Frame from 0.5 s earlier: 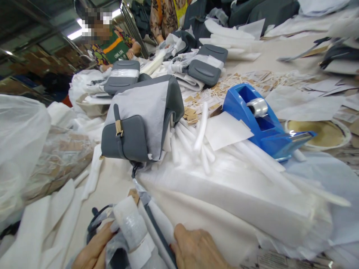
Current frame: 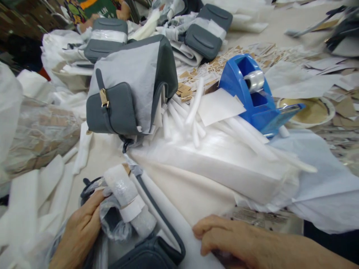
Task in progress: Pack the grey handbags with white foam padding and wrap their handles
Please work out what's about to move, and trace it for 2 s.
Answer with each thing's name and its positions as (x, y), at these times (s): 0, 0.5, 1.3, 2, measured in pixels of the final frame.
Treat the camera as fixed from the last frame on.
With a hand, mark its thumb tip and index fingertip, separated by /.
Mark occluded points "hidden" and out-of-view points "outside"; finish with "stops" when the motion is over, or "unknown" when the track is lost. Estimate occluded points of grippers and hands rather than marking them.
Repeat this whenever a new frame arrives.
grey handbag with coiled wrapped straps: (132, 235) (131, 242) (128, 250) (131, 261)
white foam sheet: (171, 217) (163, 201) (160, 203) (163, 206)
left hand: (107, 201)/(116, 191) (109, 197)/(118, 188) (109, 197)/(120, 193) (106, 199)/(119, 199)
right hand: (226, 257)/(201, 261) (179, 251)/(185, 260) (180, 257)/(169, 246) (164, 264)/(177, 204)

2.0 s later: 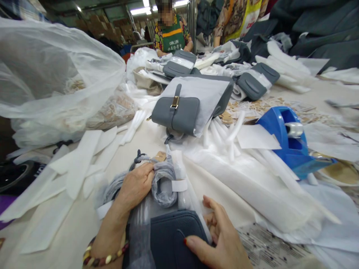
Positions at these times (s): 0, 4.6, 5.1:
grey handbag with coiled wrapped straps: (160, 224) (121, 194) (127, 209)
left hand: (152, 170)/(156, 175) (113, 210)/(117, 216) (116, 207)/(123, 215)

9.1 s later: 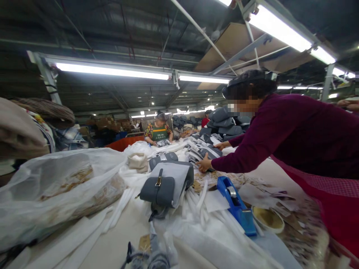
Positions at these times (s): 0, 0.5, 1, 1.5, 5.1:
grey handbag with coiled wrapped straps: hidden hidden (143, 157) (158, 140) (162, 167)
white foam sheet: hidden hidden (165, 139) (171, 123) hidden
white foam sheet: hidden hidden (115, 149) (138, 131) hidden

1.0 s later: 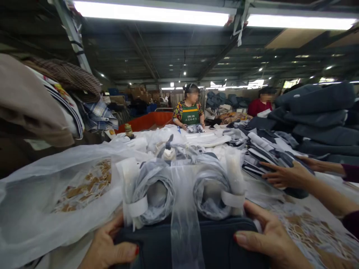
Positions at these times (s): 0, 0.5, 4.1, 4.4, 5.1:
grey handbag with coiled wrapped straps: (185, 224) (202, 143) (205, 201) stops
grey handbag with gold buckle: (228, 215) (228, 215) (228, 215) outside outside
white foam sheet: (236, 170) (234, 116) hidden hidden hidden
white foam sheet: (128, 179) (171, 125) hidden hidden hidden
left hand: (139, 245)/(141, 213) (186, 151)/(181, 141) outside unknown
right hand: (238, 234)/(221, 200) (223, 142)/(221, 134) unknown

